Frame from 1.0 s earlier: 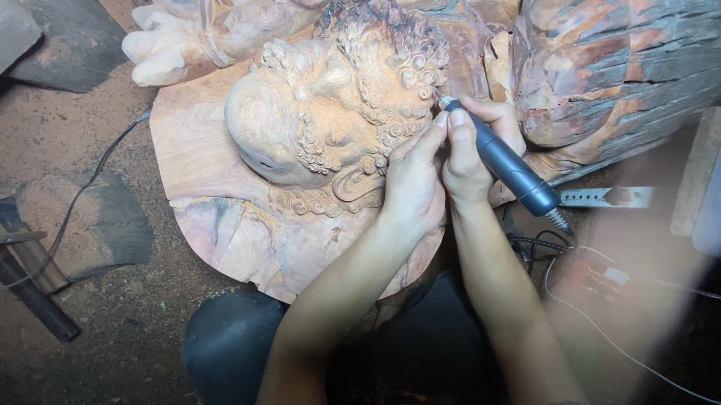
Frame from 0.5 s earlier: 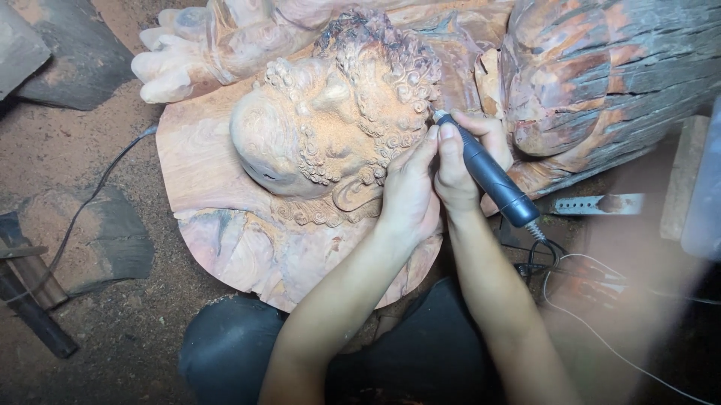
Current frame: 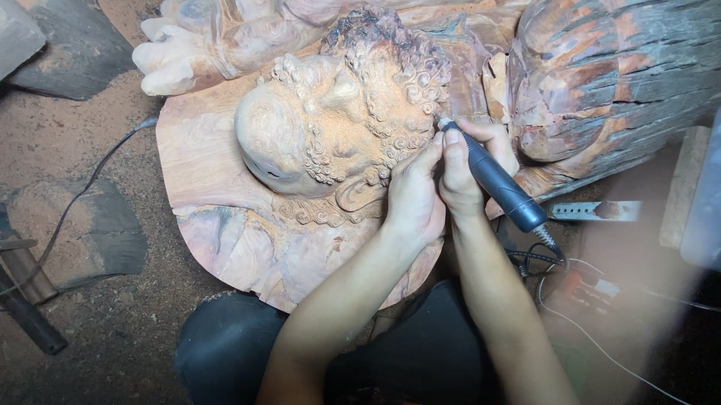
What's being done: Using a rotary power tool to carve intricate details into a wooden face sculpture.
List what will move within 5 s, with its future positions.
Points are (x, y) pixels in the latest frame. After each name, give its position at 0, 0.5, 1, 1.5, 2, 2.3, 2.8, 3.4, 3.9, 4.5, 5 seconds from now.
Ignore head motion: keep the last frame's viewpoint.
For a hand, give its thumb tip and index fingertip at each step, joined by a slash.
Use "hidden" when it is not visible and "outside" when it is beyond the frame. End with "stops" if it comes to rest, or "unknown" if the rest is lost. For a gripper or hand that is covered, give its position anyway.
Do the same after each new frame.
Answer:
dark blue rotary carving tool: (495, 179) (511, 158) (512, 158) (514, 156) (516, 155) (521, 153) (517, 153) (502, 183) (493, 185) stops
left hand: (445, 136)/(450, 131) (453, 126)/(455, 122) (454, 129)/(457, 125) (453, 126)/(460, 125) (455, 125)/(461, 120) (460, 130)/(463, 123) (453, 127)/(459, 121) (447, 141)/(452, 131) (444, 146)/(447, 138) (441, 154)/(446, 145) (439, 153)/(444, 145)
right hand: (453, 127)/(459, 123) (468, 127)/(465, 121) (467, 128)/(463, 122) (467, 128)/(464, 122) (467, 124)/(463, 119) (471, 125)/(468, 119) (467, 125)/(466, 119) (462, 139)/(465, 133) (454, 138)/(458, 134) stops

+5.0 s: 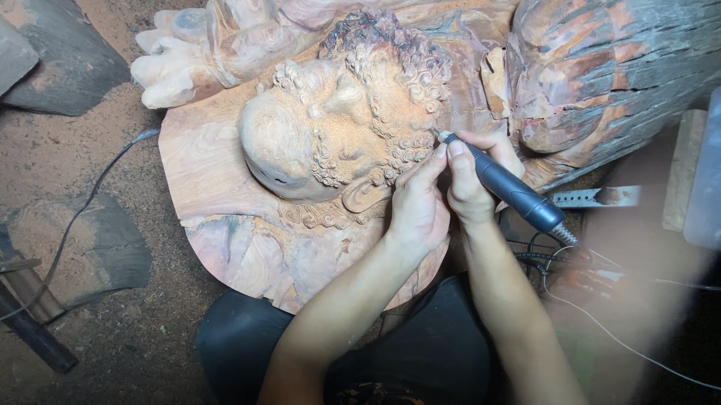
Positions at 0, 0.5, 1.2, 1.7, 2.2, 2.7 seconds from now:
dark blue rotary carving tool: (504, 183) (510, 179) (509, 181) (519, 163) (518, 174) (505, 228)
left hand: (447, 150)/(452, 142) (454, 144)/(457, 135) (451, 144)/(455, 137) (456, 139)/(459, 136) (463, 135)/(466, 131) (464, 164)/(477, 168)
right hand: (466, 138)/(468, 135) (466, 134)/(467, 129) (471, 133)/(470, 128) (473, 133)/(470, 128) (475, 135)/(475, 128) (460, 189)/(483, 155)

